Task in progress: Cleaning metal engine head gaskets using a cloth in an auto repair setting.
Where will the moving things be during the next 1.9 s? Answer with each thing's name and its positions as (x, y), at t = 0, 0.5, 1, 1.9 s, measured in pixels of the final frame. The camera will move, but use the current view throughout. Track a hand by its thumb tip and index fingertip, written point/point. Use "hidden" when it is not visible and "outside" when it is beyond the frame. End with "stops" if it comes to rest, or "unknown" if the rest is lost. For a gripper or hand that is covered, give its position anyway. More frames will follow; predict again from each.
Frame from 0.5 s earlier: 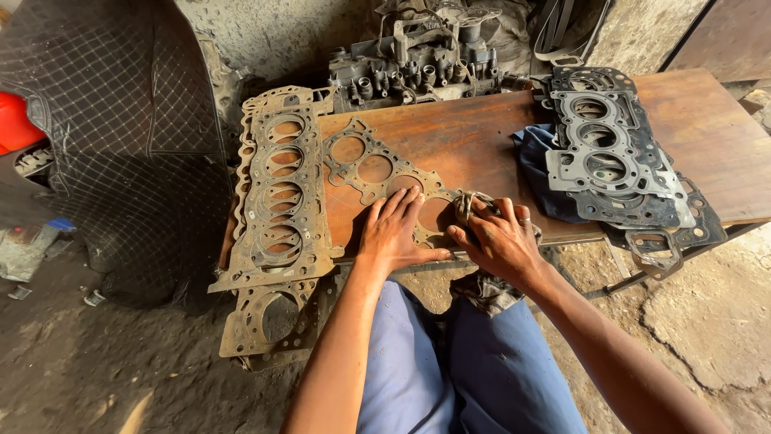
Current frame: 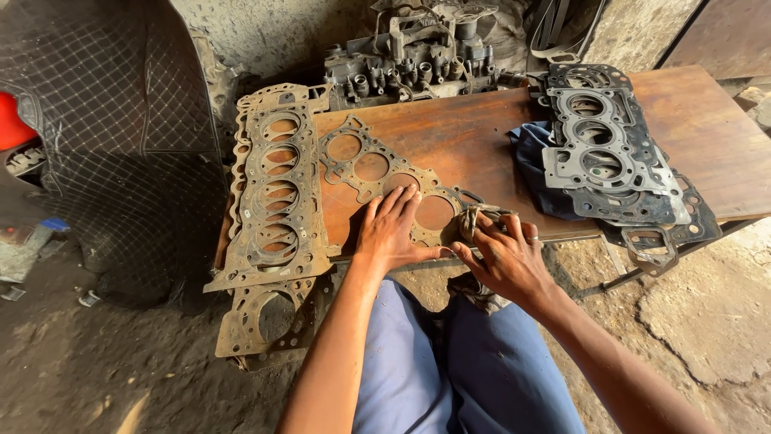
dirty brown cleaning cloth: (472, 225) (466, 212) stops
right hand: (456, 246)/(478, 247) (450, 230)/(471, 232) (452, 229)/(473, 236) (451, 229)/(471, 230)

